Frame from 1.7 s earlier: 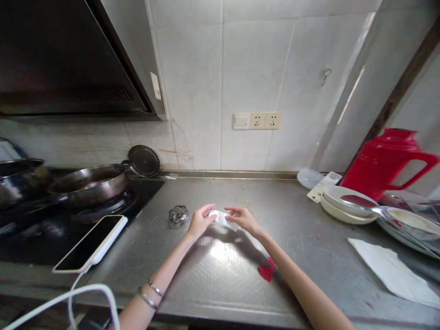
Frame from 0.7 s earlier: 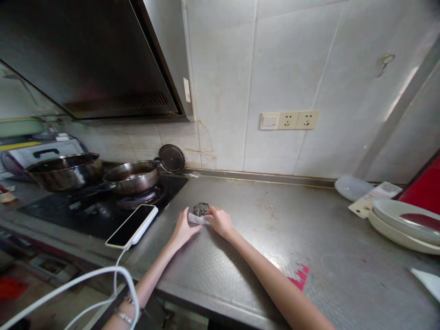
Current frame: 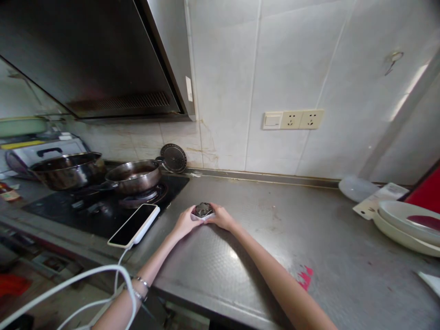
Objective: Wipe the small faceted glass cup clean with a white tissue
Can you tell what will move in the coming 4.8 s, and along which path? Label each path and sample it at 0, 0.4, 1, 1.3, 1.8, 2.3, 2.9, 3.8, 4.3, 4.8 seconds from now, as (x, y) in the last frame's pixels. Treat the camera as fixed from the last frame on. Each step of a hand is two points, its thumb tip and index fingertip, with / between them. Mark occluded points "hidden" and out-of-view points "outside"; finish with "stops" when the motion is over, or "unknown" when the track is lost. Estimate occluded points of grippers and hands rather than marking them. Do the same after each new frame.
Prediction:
small faceted glass cup: (202, 211) (203, 211) (207, 210) (227, 208) (266, 216) (269, 222) (268, 224) (268, 225) (272, 229) (272, 229)
small folded white tissue: (201, 218) (203, 219) (206, 217) (227, 216) (266, 226) (270, 232) (269, 233) (270, 235) (273, 220) (275, 219)
left hand: (203, 221)/(199, 207) (201, 222)/(200, 207) (204, 220)/(204, 205) (224, 219)/(225, 203) (264, 229)/(260, 208) (266, 235)/(264, 213) (266, 238)/(263, 215) (265, 238)/(262, 215) (269, 229)/(260, 201) (271, 226)/(273, 218)
right hand: (203, 224)/(205, 205) (205, 223)/(205, 206) (210, 220)/(208, 204) (230, 219)/(228, 201) (272, 229)/(269, 209) (276, 235)/(273, 214) (276, 238)/(271, 217) (280, 237)/(282, 232) (284, 223)/(284, 226) (281, 223)/(283, 227)

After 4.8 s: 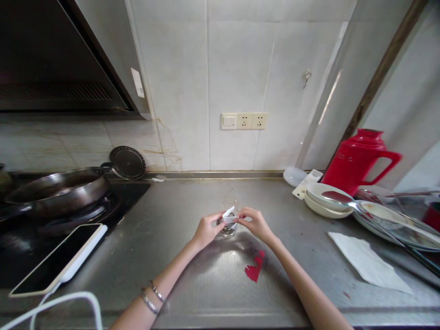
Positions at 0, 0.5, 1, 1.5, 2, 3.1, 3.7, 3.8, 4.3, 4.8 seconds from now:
small folded white tissue: (230, 216) (232, 217) (231, 213) (229, 223) (230, 226) (229, 228) (229, 227) (228, 227) (228, 227) hidden
left hand: (227, 223)/(229, 215) (226, 222)/(229, 219) (227, 228)/(224, 210) (228, 238)/(221, 209) (230, 237)/(224, 211) (228, 236)/(224, 213) (227, 235)/(223, 213) stops
right hand: (234, 219)/(237, 222) (234, 220)/(234, 209) (235, 214)/(233, 215) (241, 227)/(232, 229) (239, 230)/(223, 227) (234, 234)/(225, 233) (235, 233)/(227, 229) (234, 234)/(227, 231) (233, 234)/(224, 228) (231, 234)/(221, 228)

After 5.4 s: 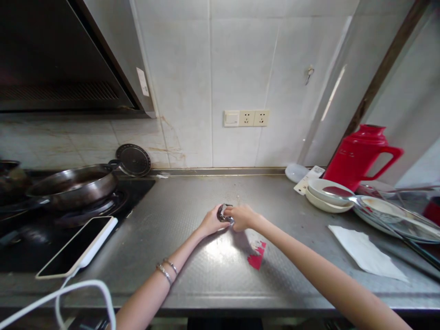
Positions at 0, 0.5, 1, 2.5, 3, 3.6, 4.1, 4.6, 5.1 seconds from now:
small faceted glass cup: (225, 214) (225, 214) (226, 214) (224, 202) (220, 203) (220, 205) (220, 204) stops
left hand: (229, 225)/(225, 205) (229, 225)/(225, 205) (229, 225)/(224, 205) (215, 193)/(219, 196) (217, 192)/(224, 196) (214, 196)/(220, 200) (215, 195)/(224, 198) (218, 192)/(227, 197) (216, 193)/(223, 196)

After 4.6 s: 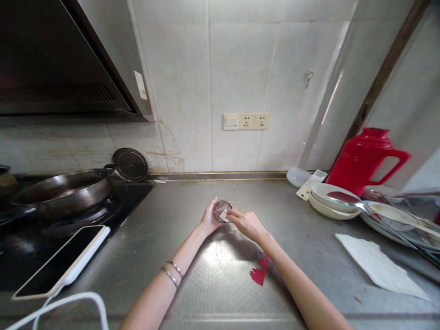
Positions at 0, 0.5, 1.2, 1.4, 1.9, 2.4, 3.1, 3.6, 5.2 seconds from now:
left hand: (217, 198)/(227, 204) (215, 200)/(223, 203) (214, 197)/(227, 203) (218, 199)/(229, 207) (216, 202)/(223, 206) (214, 200)/(223, 201) (213, 200)/(220, 201) stops
right hand: (232, 220)/(226, 220) (226, 223)/(218, 218) (233, 220)/(228, 221) (232, 221)/(229, 223) (227, 226)/(220, 221) (223, 219)/(217, 213) (229, 218)/(222, 217) (217, 223)/(213, 217) (218, 224)/(214, 218)

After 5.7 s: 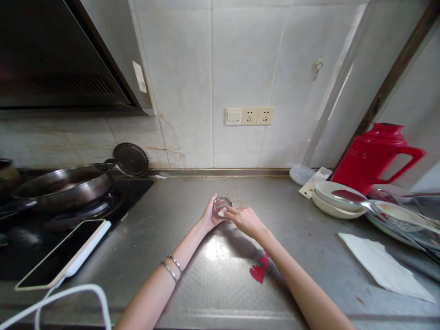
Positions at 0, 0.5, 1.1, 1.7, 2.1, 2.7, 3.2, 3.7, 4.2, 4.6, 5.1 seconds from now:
right hand: (232, 217)/(227, 218) (226, 218)/(222, 214) (225, 214)/(222, 210) (233, 216)/(227, 213) (222, 216)/(219, 212) (232, 218)/(227, 220) (229, 220)/(223, 217) (221, 217)/(218, 210) (237, 216)/(232, 215) (236, 216)/(229, 215) (224, 215)/(223, 211)

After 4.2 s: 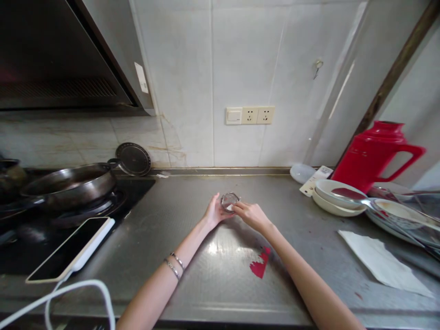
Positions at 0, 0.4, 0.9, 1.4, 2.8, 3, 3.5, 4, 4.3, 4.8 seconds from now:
small folded white tissue: (230, 207) (228, 208) (227, 205) (224, 208) (227, 205) (225, 208) (223, 205) (226, 206) (225, 209) (221, 206)
right hand: (237, 213)/(233, 213) (237, 213)/(230, 213) (226, 212)/(225, 208) (232, 214)/(226, 212) (237, 212)/(229, 208) (236, 214)/(228, 212) (227, 215)/(223, 211) (231, 212)/(226, 210) (231, 212)/(226, 212) (222, 215)/(221, 216)

